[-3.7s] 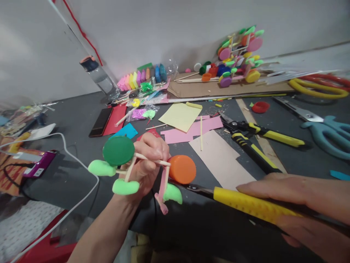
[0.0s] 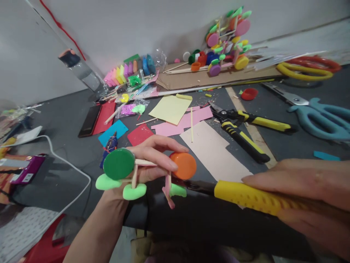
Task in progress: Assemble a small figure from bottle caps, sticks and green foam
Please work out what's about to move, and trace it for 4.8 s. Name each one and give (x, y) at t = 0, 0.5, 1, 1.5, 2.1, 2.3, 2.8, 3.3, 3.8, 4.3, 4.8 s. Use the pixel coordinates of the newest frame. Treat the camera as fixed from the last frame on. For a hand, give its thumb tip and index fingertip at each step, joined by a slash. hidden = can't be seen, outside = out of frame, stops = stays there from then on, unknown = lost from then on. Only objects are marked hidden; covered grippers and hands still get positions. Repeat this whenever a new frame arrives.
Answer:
toy bicycle figure of bottle caps, sticks and green foam: (149, 171) (142, 167) (142, 139) (145, 140) (157, 146) (161, 146) (159, 146) (167, 151) (166, 150) (165, 149) (166, 145)
yellow utility knife: hidden hidden (233, 124) (231, 124) (217, 127) (225, 115) (215, 119) (216, 122) stops
left hand: (165, 174)/(174, 166) (159, 166)/(164, 161) (157, 131)/(162, 132) (156, 133)/(165, 138) (169, 140)/(175, 149) (173, 141)/(178, 151) (171, 141)/(176, 148) (179, 147)/(183, 156) (178, 147)/(181, 159) (178, 146)/(180, 158) (172, 142)/(180, 151)

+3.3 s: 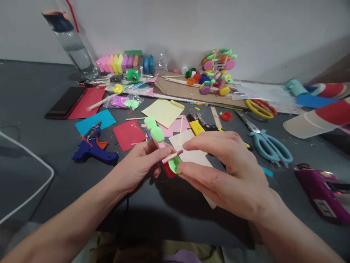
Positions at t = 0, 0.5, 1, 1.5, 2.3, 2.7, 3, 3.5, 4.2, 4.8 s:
toy bicycle figure of bottle caps, sticks and green foam: (164, 148) (162, 148) (161, 147) (161, 144) (155, 140) (159, 142) (159, 139) (160, 134) (152, 129) (143, 128)
yellow utility knife: (200, 131) (200, 131) (200, 131) (200, 131) (200, 131) (200, 131) (200, 131) (200, 131) (201, 133) (213, 125)
left hand: (176, 146)/(175, 156) (174, 147)/(173, 159) (173, 146)/(173, 157) (169, 142)/(173, 151) (170, 135)/(170, 141) (178, 138)/(173, 143) (178, 138)/(173, 142) (177, 141)/(172, 135) (157, 128)/(161, 127) (143, 128)/(149, 125)
right hand: (185, 165)/(180, 169) (179, 162)/(176, 167) (181, 164)/(180, 168) (186, 156)/(185, 158) (188, 153)/(187, 148) (167, 163)/(171, 145) (172, 159)/(173, 146) (180, 148)/(177, 146) (205, 143)/(210, 133) (223, 135)/(220, 130)

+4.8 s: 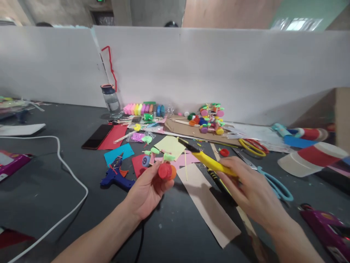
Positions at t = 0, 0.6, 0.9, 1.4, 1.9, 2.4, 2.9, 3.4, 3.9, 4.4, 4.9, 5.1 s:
yellow utility knife: (211, 162) (206, 178) (206, 180) (203, 182) (201, 182) (201, 183) (200, 182) (200, 180) stops
left hand: (158, 162)/(164, 161) (162, 161)/(168, 169) (161, 160)/(167, 165) (161, 161)/(167, 166) (160, 161)/(168, 167) (162, 161)/(170, 167) (161, 160)/(168, 165) (160, 165)/(169, 167) (160, 162)/(168, 165) stops
right hand: (217, 172)/(216, 167) (218, 178)/(210, 173) (217, 180)/(210, 176) (215, 182)/(207, 179) (212, 183)/(206, 179) (212, 182)/(205, 181) (212, 181)/(205, 179) (211, 179)/(206, 178) stops

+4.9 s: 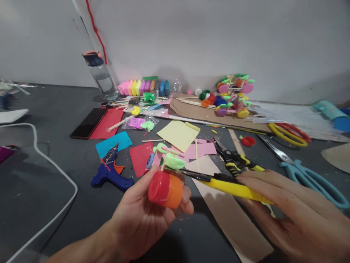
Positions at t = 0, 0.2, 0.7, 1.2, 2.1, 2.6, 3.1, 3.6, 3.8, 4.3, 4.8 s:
toy bicycle figure of bottle caps, sticks and green foam: (165, 175) (165, 175) (164, 174) (165, 175) (190, 203) (201, 204) (200, 204) (197, 197) (193, 194) (191, 188) (206, 188)
yellow utility knife: (226, 187) (227, 189) (235, 169) (241, 154) (211, 162) stops
left hand: (161, 163)/(178, 172) (161, 164)/(174, 172) (163, 166)/(173, 170) (165, 165)/(177, 175) (205, 211)/(204, 203) (213, 209)/(213, 203) (212, 211)/(214, 202) (214, 204)/(214, 195) (211, 200)/(206, 187) (212, 208)/(201, 169) (211, 208)/(202, 177)

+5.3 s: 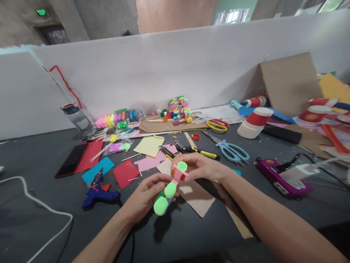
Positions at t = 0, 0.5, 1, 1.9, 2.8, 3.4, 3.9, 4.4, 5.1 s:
toy bicycle figure of bottle caps, sticks and green foam: (173, 185) (170, 205) (166, 203) (164, 203) (164, 204) (166, 201) (165, 200) (161, 187) (169, 193)
left hand: (169, 183)/(175, 183) (172, 192)/(177, 199) (168, 188)/(173, 193) (167, 188)/(170, 193) (167, 188)/(170, 194) (170, 186)/(170, 186) (169, 185)/(169, 187) (163, 177)/(162, 181) (166, 183)/(165, 184)
right hand: (180, 178)/(171, 172) (180, 196)/(166, 184) (177, 187)/(168, 176) (174, 187)/(168, 179) (174, 186)/(169, 179) (176, 174)/(174, 178) (176, 173)/(172, 176) (168, 176)/(162, 164) (166, 179)/(163, 175)

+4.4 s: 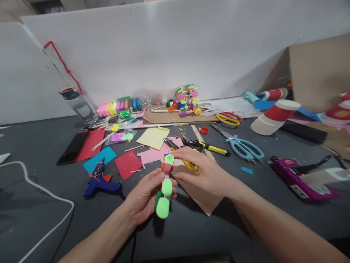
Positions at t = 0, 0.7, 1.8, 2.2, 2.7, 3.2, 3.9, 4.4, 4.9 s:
toy bicycle figure of bottle caps, sticks and green foam: (166, 183) (174, 188) (172, 195) (172, 194) (172, 194) (173, 194) (180, 192) (175, 167) (172, 158)
left hand: (170, 173)/(168, 176) (172, 178)/(170, 179) (169, 170)/(170, 171) (168, 169)/(170, 171) (167, 168)/(170, 169) (161, 185)/(172, 167) (170, 187)/(173, 179) (165, 175)/(164, 166) (161, 168)/(159, 156)
right hand: (175, 171)/(168, 159) (171, 174)/(168, 169) (169, 169)/(170, 168) (170, 170)/(172, 170) (171, 170)/(174, 171) (178, 166)/(175, 170) (183, 159)/(180, 162) (196, 145)/(190, 148) (182, 161)/(179, 153)

